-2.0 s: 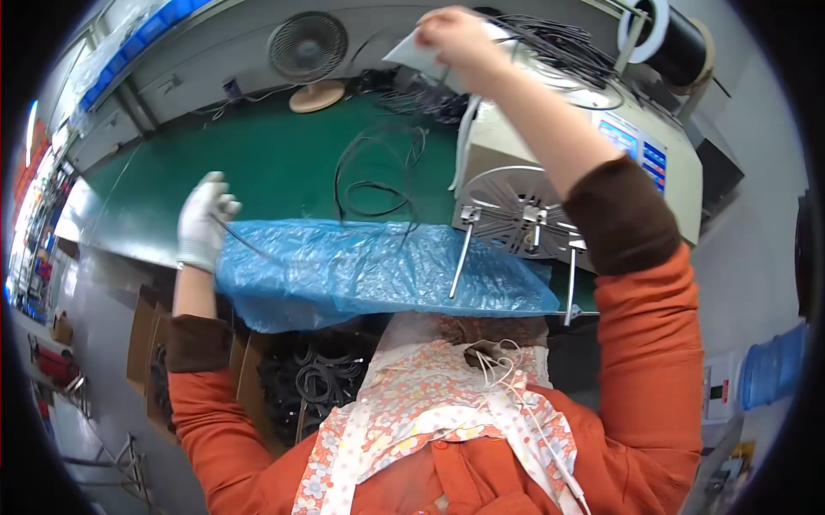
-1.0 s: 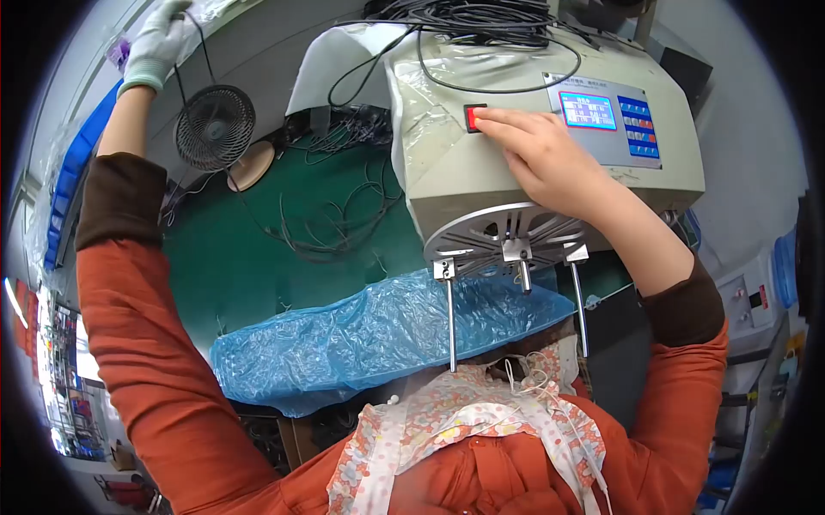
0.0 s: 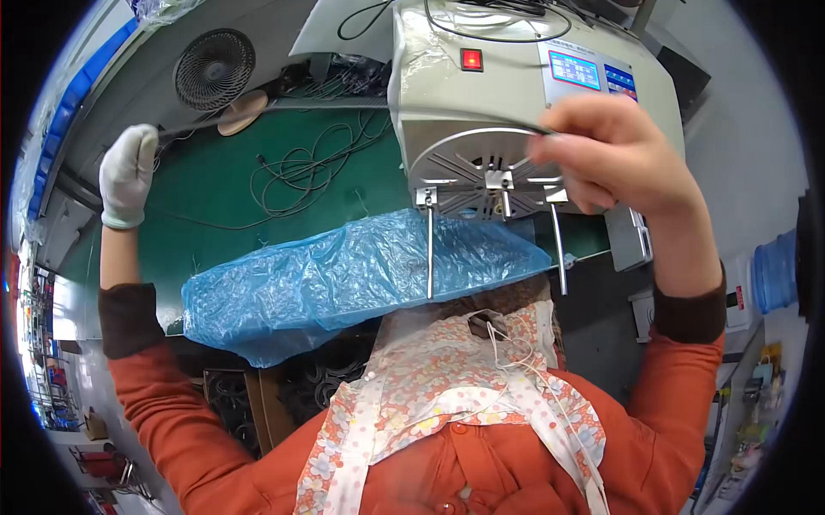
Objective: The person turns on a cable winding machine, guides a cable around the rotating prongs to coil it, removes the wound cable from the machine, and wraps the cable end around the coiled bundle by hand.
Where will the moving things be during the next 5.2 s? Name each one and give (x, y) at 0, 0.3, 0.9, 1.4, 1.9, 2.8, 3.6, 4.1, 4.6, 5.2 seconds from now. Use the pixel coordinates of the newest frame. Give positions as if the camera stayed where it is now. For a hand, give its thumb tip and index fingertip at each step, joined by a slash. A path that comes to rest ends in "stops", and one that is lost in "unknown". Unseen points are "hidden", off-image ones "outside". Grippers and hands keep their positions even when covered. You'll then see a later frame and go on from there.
black braided cable: (297, 174) (313, 182) (325, 193) (313, 194) (286, 200) (408, 215) (428, 255) (453, 266) (419, 251) (433, 264)
left hand: (148, 136)/(150, 128) (179, 187)/(175, 186) (221, 262)/(211, 272) (213, 260)/(203, 272) (205, 286)/(198, 297) (459, 254)/(460, 233) (527, 313)/(525, 298) (476, 312)/(489, 301) (429, 289)/(424, 274) (295, 299)/(299, 301)
right hand: (546, 152)/(540, 163) (634, 235)/(628, 243) (589, 242)/(578, 236) (545, 202)/(540, 192) (410, 309)/(400, 278) (639, 222)/(624, 197) (542, 252)/(537, 251) (592, 255)/(585, 248) (484, 285)/(481, 275) (490, 276)/(504, 285)

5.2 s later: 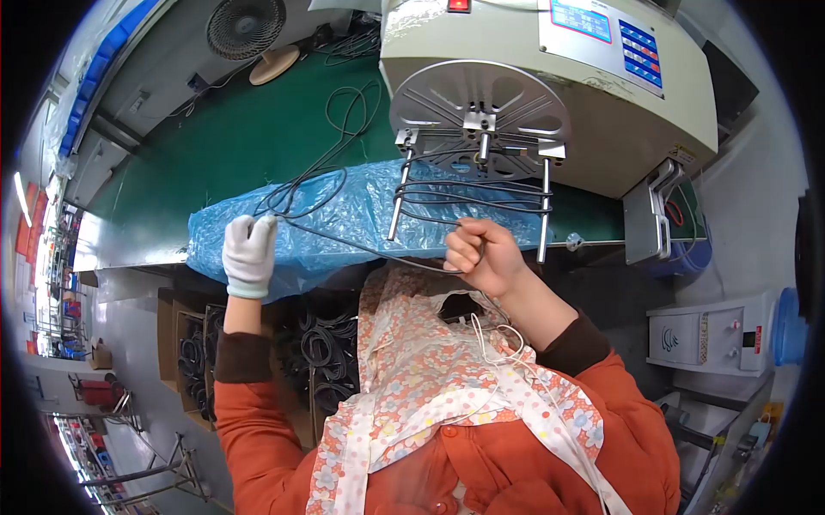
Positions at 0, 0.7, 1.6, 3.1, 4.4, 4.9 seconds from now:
black braided cable: (402, 206) (408, 204) (449, 201) (464, 203) (447, 201) (455, 193)
left hand: (268, 227)/(269, 228) (341, 293)/(339, 216) (237, 182)/(238, 168) (375, 218)/(380, 209) (261, 305)/(270, 309) (215, 406)/(213, 404)
right hand: (462, 228)/(476, 241) (478, 219)/(474, 222) (433, 249)/(425, 248) (460, 270)/(444, 248) (388, 224)/(390, 224) (387, 203)/(388, 203)

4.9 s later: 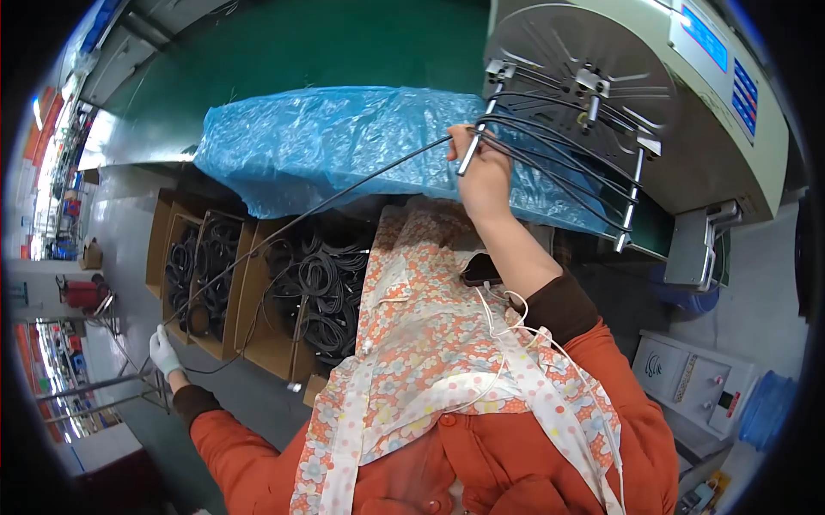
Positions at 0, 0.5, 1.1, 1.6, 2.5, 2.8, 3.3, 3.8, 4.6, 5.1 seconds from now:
black braided cable: (522, 148) (528, 147) (546, 160) (571, 173) (555, 159) (567, 167) (580, 177) (573, 164) (586, 164) (582, 163)
left hand: (194, 324)/(193, 322) (381, 254)/(361, 214) (530, 276)/(522, 243) (598, 293)/(577, 281) (575, 285)/(561, 272) (521, 301)/(514, 286) (473, 147)/(470, 135) (471, 136)/(475, 127) (533, 116)/(540, 106) (528, 116)/(518, 104)
right hand: (456, 134)/(455, 134) (459, 128)/(457, 128) (547, 199)/(544, 196) (641, 245)/(637, 219) (599, 242)/(591, 238) (660, 234)/(649, 218) (631, 248)/(630, 222) (585, 226)/(584, 223) (588, 222)/(589, 217) (586, 225)/(584, 213)

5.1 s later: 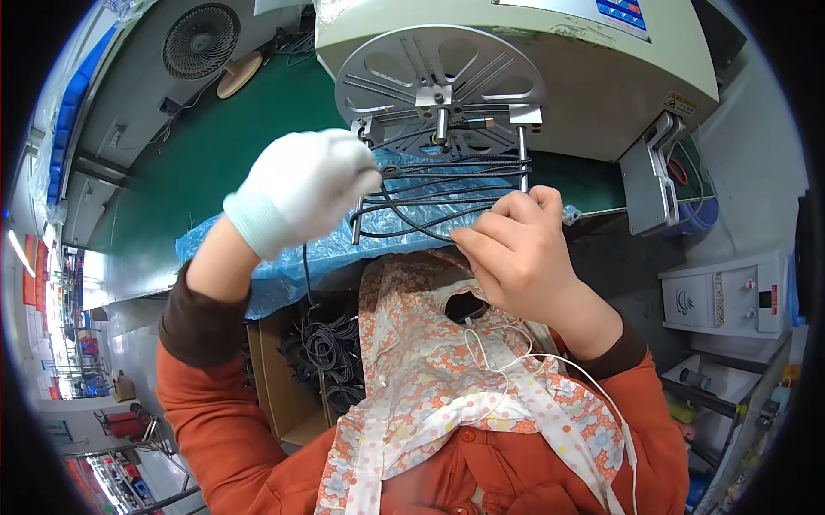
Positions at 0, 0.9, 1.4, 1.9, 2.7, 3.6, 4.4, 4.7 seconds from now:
black braided cable: (438, 187) (438, 191) (436, 177) (446, 166) (442, 167) (443, 176) (440, 213) (440, 197)
left hand: (366, 175)/(356, 168) (364, 234)/(379, 223) (350, 205)/(365, 205) (469, 280)/(457, 255) (345, 203)/(346, 180) (502, 319)/(496, 306) (300, 412)/(307, 411) (233, 275)/(244, 276)
right hand: (474, 240)/(461, 232) (497, 232)/(489, 220) (518, 187)/(528, 187) (440, 244)/(436, 230) (564, 212)/(556, 201) (552, 238)/(542, 224) (586, 185)/(565, 180) (589, 185)/(567, 177)

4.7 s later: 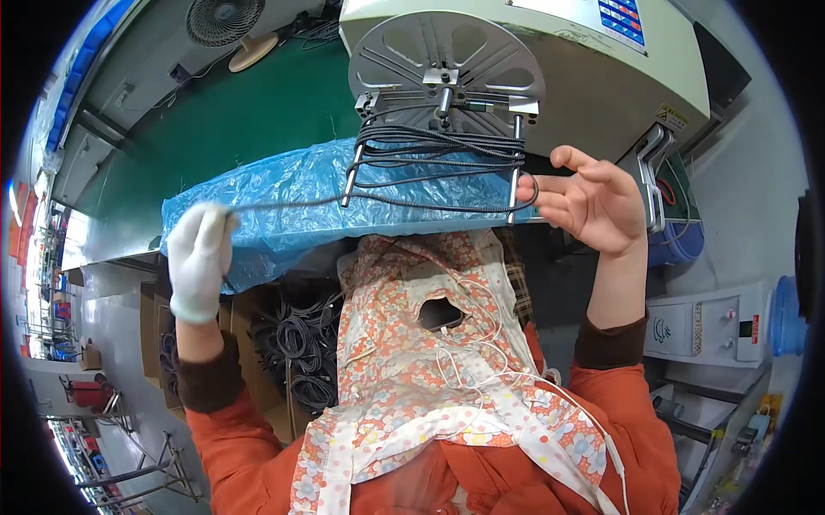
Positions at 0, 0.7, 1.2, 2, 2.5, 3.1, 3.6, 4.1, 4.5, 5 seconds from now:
left hand: (219, 215)/(230, 218) (483, 280)/(475, 246) (363, 211)/(375, 189) (345, 177)/(357, 165) (362, 198)/(369, 181) (346, 185)/(354, 166) (344, 174)/(349, 153) (478, 284)/(467, 274) (295, 308)/(284, 316) (456, 323)/(458, 262)
right hand: (580, 166)/(559, 156) (452, 224)/(455, 213) (542, 207)/(529, 207) (435, 273)/(432, 249) (515, 231)/(511, 232) (531, 219)/(531, 205) (516, 179)/(529, 162) (466, 222)/(480, 231) (544, 195)/(537, 182) (558, 177)/(538, 144)

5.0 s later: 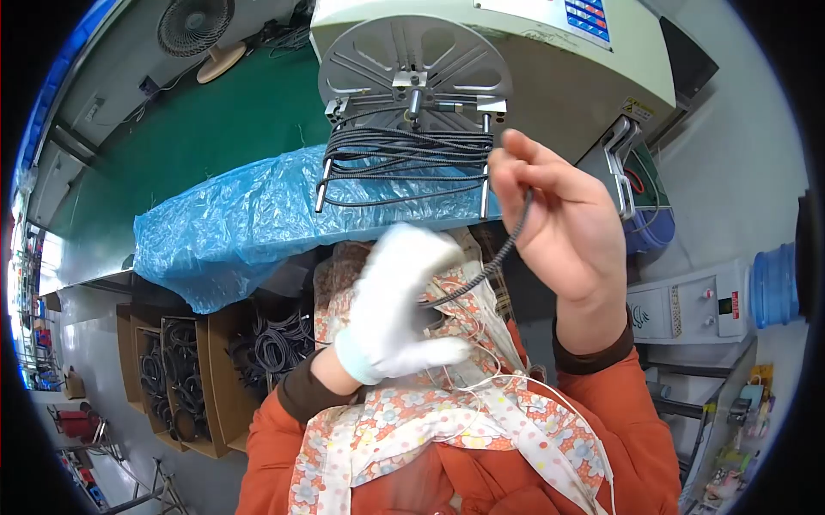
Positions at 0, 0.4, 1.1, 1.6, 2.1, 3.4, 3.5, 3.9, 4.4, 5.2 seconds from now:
black braided cable: (410, 154) (410, 156) (409, 156) (408, 163) (411, 158) (371, 236) (390, 271) (577, 282) (607, 251) (614, 221)
left hand: (438, 319)/(436, 258) (276, 201)/(279, 197) (429, 296)/(427, 282) (398, 258)/(383, 241) (330, 192)/(337, 169) (365, 239)/(392, 211) (389, 275)/(404, 238) (575, 323)/(536, 223) (596, 271)/(583, 224) (609, 231)/(602, 203)
right hand: (529, 169)/(509, 139) (343, 286)/(323, 252) (529, 205)/(518, 195) (465, 244)/(459, 237) (536, 172)/(520, 168) (428, 239)/(427, 224) (455, 270)/(453, 258) (612, 287)/(607, 266) (632, 266)/(628, 259) (633, 235)/(627, 239)

